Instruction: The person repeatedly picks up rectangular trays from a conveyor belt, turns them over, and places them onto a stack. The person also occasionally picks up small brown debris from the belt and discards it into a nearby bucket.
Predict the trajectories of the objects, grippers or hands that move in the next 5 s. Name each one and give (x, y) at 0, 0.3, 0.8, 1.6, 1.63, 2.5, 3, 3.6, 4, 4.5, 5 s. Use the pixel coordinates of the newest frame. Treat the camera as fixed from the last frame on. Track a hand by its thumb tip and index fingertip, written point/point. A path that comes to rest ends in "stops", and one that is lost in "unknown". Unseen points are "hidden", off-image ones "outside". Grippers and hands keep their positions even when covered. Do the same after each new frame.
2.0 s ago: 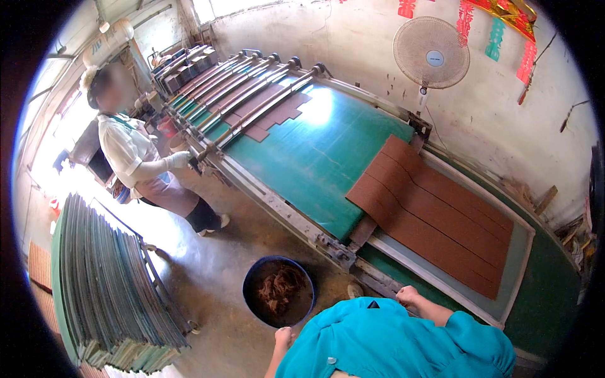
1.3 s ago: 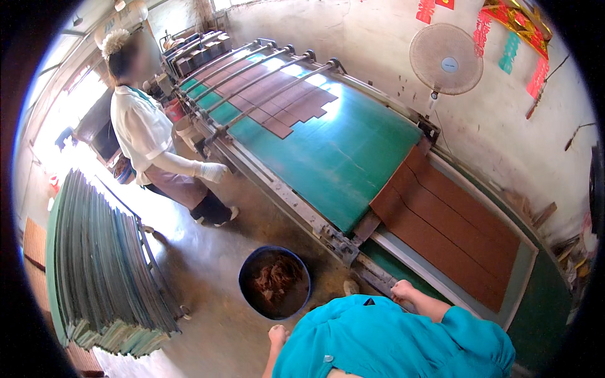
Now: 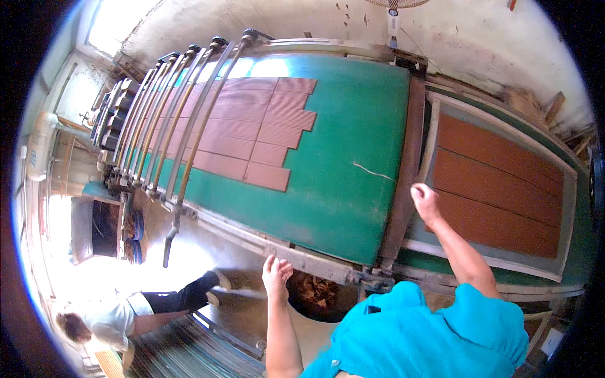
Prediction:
white-framed mesh tray with brown sheet: (496, 187) (496, 187) (496, 187) (496, 187) (496, 187) (496, 187) (496, 187) (562, 274) (536, 331) (525, 366) (518, 366)
bunch of brown ribbed offcuts: (284, 132) (284, 132) (298, 158) (315, 338) (318, 338) hidden hidden hidden hidden hidden hidden
left hand: (277, 260)/(273, 256) (264, 213)/(267, 214) (283, 205)/(286, 211) (299, 351)/(298, 344) (297, 350)/(296, 343) (499, 139)/(496, 126) (492, 114)/(482, 109) (525, 178)/(515, 185) (500, 249)/(494, 258) (534, 288)/(527, 289) (533, 314)/(527, 314)
right hand: (414, 190)/(414, 188) (313, 135)/(313, 127) (290, 152)/(304, 139) (329, 333)/(325, 324) (334, 331)/(332, 324) (491, 256)/(480, 259) (503, 271)/(495, 279) (515, 341)/(510, 337) outside outside outside

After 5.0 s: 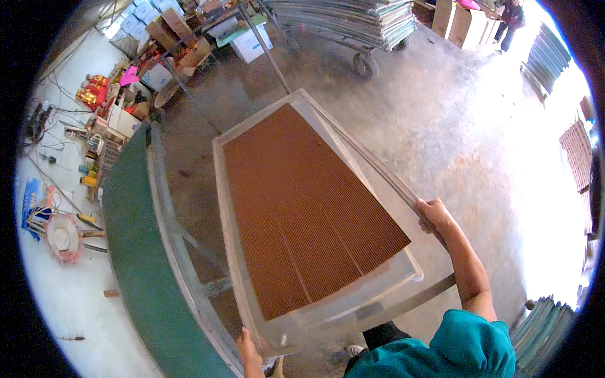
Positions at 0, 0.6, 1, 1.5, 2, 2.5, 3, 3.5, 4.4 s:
white-framed mesh tray with brown sheet: (302, 215) (305, 206) (311, 196) (311, 196) (311, 196) (311, 196) (311, 196) hidden hidden
left hand: (243, 328)/(252, 330) (283, 319)/(286, 324) (327, 365)/(328, 364) outside outside outside (420, 370)/(407, 367) outside outside
right hand: (419, 200)/(420, 215) (398, 240)/(409, 237) (404, 270)/(406, 265) (362, 334)/(363, 332) outside outside outside outside outside

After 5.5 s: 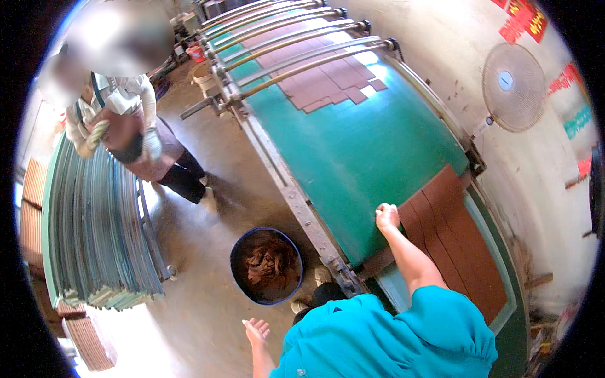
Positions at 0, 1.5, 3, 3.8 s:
bunch of brown ribbed offcuts: (342, 94) (342, 94) (384, 171) hidden
left hand: (243, 320)/(254, 319) (229, 308)/(240, 302) (324, 211)/(332, 213) (251, 294)/(247, 287)
right hand: (377, 211)/(379, 211) (349, 264)/(350, 259) (331, 230)/(339, 220) (342, 212)/(342, 210)

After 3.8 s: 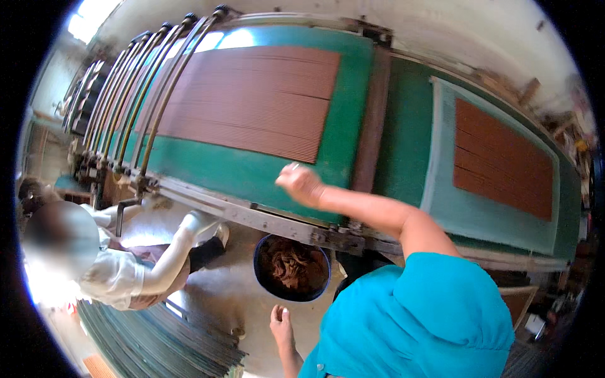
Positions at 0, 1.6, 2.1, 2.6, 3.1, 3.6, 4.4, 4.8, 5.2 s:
green mesh tray with narrow brown sheet: (499, 163) (536, 191) (531, 250) (516, 314) (511, 339) (497, 327) (493, 315) stops
left hand: (285, 311)/(279, 306) (465, 99)/(455, 99) (465, 152)/(458, 163) (506, 231)/(493, 231) (533, 281)/(524, 272) (508, 272)/(500, 266) (451, 280)/(440, 274) (393, 290)/(387, 292) (317, 316)/(324, 320)
right hand: (288, 185)/(286, 184) (498, 249)/(485, 259) (496, 326)/(485, 325) (471, 370)/(460, 366) outside (463, 375)/(457, 373) (427, 343)/(426, 343) (445, 326)/(441, 327) (441, 317)/(444, 318)

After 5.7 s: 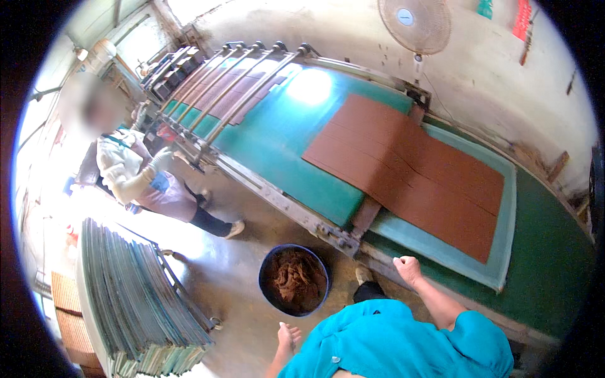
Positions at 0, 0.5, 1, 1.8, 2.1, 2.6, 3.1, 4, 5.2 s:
bunch of brown ribbed offcuts: (258, 100) (258, 100) (258, 100) (258, 100) (258, 100) (258, 100) (258, 100) (258, 100) (270, 239)
left hand: (281, 322)/(291, 325) (290, 321)/(298, 323) (287, 340)/(293, 342) (284, 335)/(292, 336) (290, 336)/(301, 338) (297, 334)/(300, 335) (308, 345)/(310, 347) (292, 177)/(294, 183) (261, 265)/(245, 258)
right hand: (396, 259)/(403, 268) (380, 245)/(384, 249) (402, 252)/(408, 257) (404, 265)/(408, 270) (404, 265)/(409, 267) (405, 274)/(402, 272) (414, 291)/(412, 289) (362, 164)/(368, 154) (274, 257)/(270, 246)

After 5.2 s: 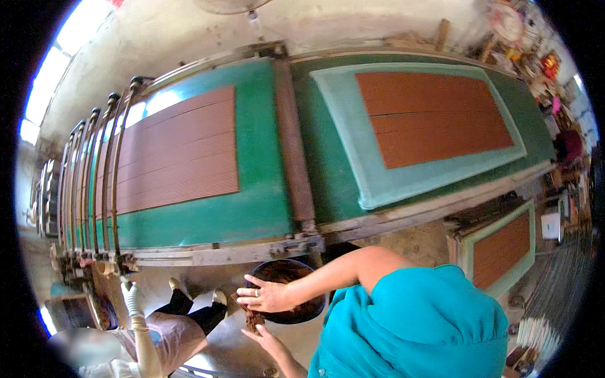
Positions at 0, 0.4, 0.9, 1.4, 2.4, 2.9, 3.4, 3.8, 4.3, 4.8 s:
green mesh tray with wide brown sheet: (430, 121) (430, 121) (430, 121) (449, 122) (495, 175) (507, 240) (520, 261) (508, 255) (496, 254) (513, 255)
left hand: (261, 325)/(243, 329) (282, 278)/(275, 273) (360, 96)/(355, 86) (354, 72)/(346, 70) (434, 104)/(426, 115) (494, 174)/(486, 176) (515, 199)/(509, 199) (473, 216)/(461, 215) (453, 231)/(444, 229) (366, 271)/(368, 274)
right hand: (266, 312)/(253, 306) (365, 241)/(367, 240) (423, 189)/(413, 201) (441, 185)/(440, 205) (523, 272)/(511, 272) (505, 317)/(495, 317) (516, 318)/(510, 318) (484, 311)/(475, 315) (453, 315)/(453, 318) (461, 282)/(459, 288)

